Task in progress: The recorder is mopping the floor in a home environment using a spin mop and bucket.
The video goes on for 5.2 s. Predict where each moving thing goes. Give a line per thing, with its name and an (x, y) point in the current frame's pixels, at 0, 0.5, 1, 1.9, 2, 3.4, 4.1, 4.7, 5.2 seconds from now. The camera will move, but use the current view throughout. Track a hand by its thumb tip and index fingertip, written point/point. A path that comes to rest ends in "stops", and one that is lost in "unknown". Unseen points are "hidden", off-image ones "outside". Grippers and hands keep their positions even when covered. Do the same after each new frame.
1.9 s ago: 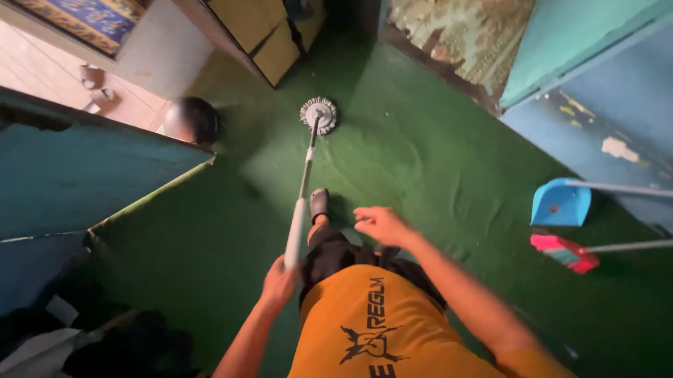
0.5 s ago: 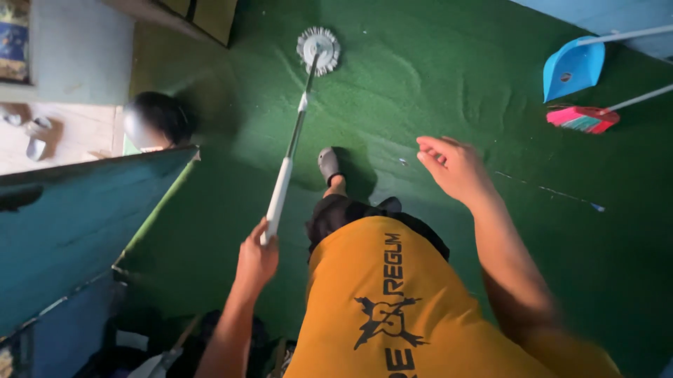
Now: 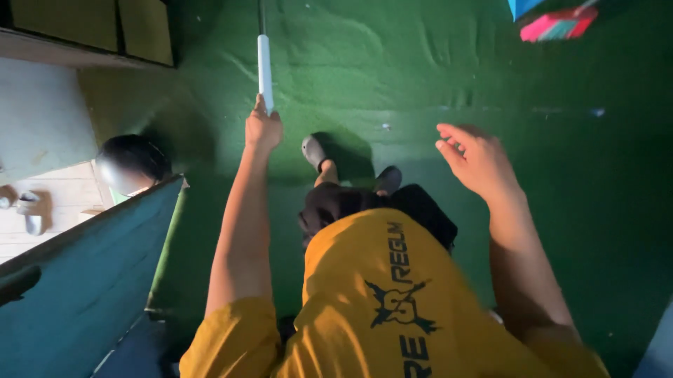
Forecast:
spin mop with white handle: (262, 21) (332, 168) (346, 77) (420, 149) (429, 138) (438, 20) outside outside outside
left hand: (274, 114)/(256, 95) (322, 283)/(306, 265) (328, 181)/(315, 164) (409, 264)/(391, 245) (419, 250)/(401, 233) (364, 158)/(360, 148) (313, 35)/(306, 28) outside outside
right hand: (439, 145)/(440, 126) (480, 165)/(478, 149) (504, 147)/(505, 129) (527, 133)/(519, 113) (529, 144)/(521, 124) (472, 107)/(479, 111) outside outside outside

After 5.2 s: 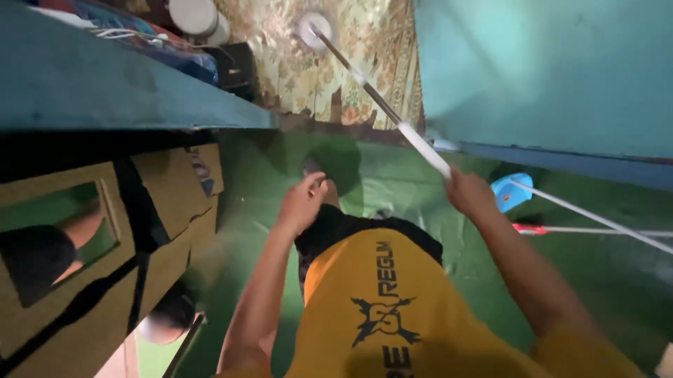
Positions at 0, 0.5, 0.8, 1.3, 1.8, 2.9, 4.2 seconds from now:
spin mop with white handle: (381, 102) (375, 57) (450, 57) outside outside outside outside
left hand: (325, 187)/(322, 175) (327, 154)/(324, 145) (339, 119)/(337, 106) (361, 17)/(354, 7) outside outside outside
right hand: (450, 181)/(453, 169) (442, 135)/(445, 125) (511, 144)/(517, 134) outside (492, 25)/(499, 23) outside outside

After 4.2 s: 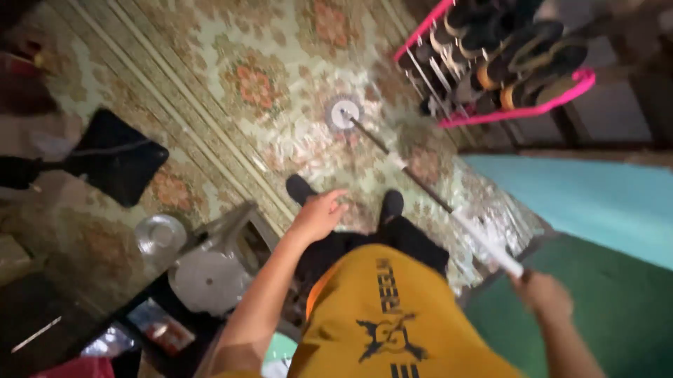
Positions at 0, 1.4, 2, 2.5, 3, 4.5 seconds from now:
spin mop with white handle: (425, 188) (299, 18) (291, 38) (361, 189) outside outside
left hand: (347, 207)/(346, 192) (231, 117)/(234, 107) (219, 137)/(222, 127) (234, 171)/(234, 172) (123, 110)/(106, 114) (98, 104)/(76, 106)
right hand: (509, 273)/(524, 275) (355, 103)/(364, 90) (342, 132)/(353, 119) (408, 308)/(418, 291) (235, 62)/(238, 57) (173, 37)/(183, 46)

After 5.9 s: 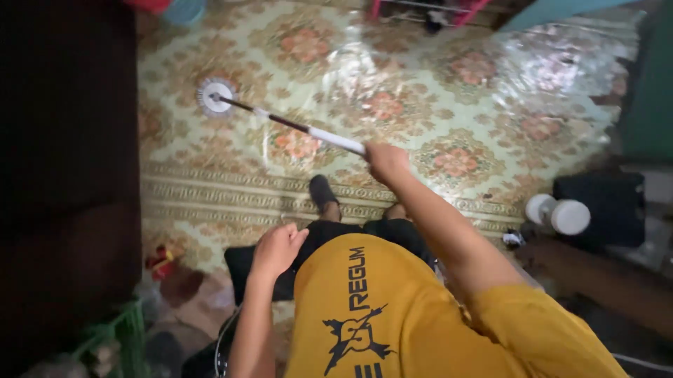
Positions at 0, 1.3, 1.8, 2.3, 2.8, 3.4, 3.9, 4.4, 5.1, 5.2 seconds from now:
spin mop with white handle: (289, 123) (607, 148) outside outside outside (644, 161) outside outside (642, 247) (633, 239)
left hand: (305, 231)/(290, 242) (531, 172)/(514, 167) (596, 107)/(578, 105) (605, 177)/(585, 178) (654, 212)/(633, 210) (569, 206)/(550, 203) (556, 234)/(538, 233) (559, 232)/(543, 234) (540, 232)/(530, 233) (544, 232)/(533, 233)
right hand: (369, 158)/(369, 155) (634, 245)/(636, 239) outside outside outside (659, 255)/(658, 247) outside outside (647, 352)/(647, 347) (641, 345)/(642, 338)

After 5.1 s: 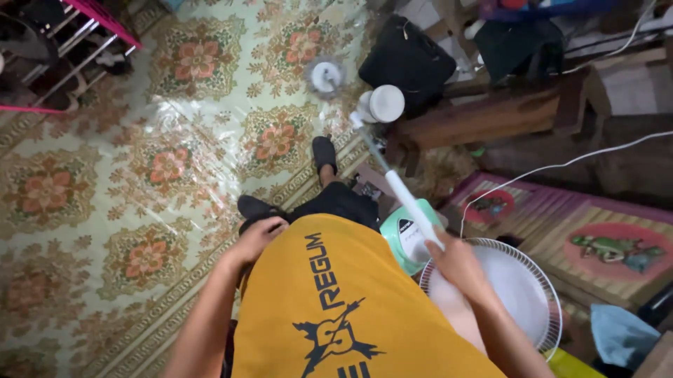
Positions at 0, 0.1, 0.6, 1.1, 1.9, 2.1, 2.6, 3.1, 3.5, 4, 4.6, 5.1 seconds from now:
spin mop with white handle: (374, 151) (363, 151) outside (393, 98) outside (351, 46) (390, 128) (304, 15) (398, 159) (289, 67) (330, 166) (192, 77)
left hand: (287, 227)/(286, 230) (287, 226)/(286, 229) (286, 216)/(281, 210) (302, 187)/(300, 178) (317, 181)/(304, 196) (311, 173)/(301, 189) (314, 171)/(305, 180) (296, 194)/(291, 198) (288, 187)/(284, 190) (289, 197)/(282, 200) (257, 207)/(255, 210) (249, 240)/(245, 243)
right hand: (428, 244)/(435, 228) (422, 242)/(427, 225) (354, 56)/(359, 49) (456, 191)/(457, 173) (376, 53)/(381, 46) (425, 123)/(425, 104) (478, 208)/(477, 190) (373, 85)/(373, 66) (511, 237)/(511, 212) (370, 134)/(370, 117) (440, 235)/(436, 212) (284, 127)/(288, 118)

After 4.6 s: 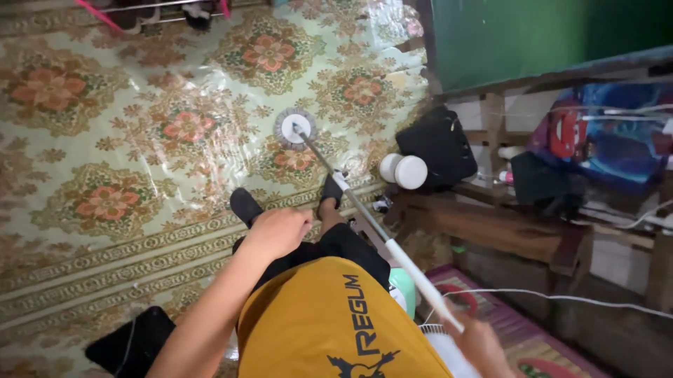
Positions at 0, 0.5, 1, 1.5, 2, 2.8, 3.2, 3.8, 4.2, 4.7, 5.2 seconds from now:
spin mop with white handle: (366, 213) (301, 84) (345, 114) (357, 165) (335, 176) (311, 143) (351, 183) (307, 120) (287, 171) (252, 214) (148, 147)
left hand: (308, 224)/(303, 226) (286, 252)/(278, 252) (312, 261)/(306, 261) (316, 244)/(310, 241) (243, 280)/(237, 277) (277, 272)/(272, 269) (292, 285)/(284, 281) (304, 294)/(295, 291) (240, 309)/(233, 306) (223, 312)/(218, 308) (187, 315)/(185, 311)
right hand: (442, 324)/(445, 301) (352, 164)/(357, 156) (415, 200)/(410, 180) (439, 248)/(434, 226) (425, 263)/(420, 240) (392, 207)/(393, 191) (467, 206)/(460, 188) (404, 144)/(404, 133) (399, 184)/(397, 167) (357, 177)/(348, 158) (249, 197)/(258, 186)

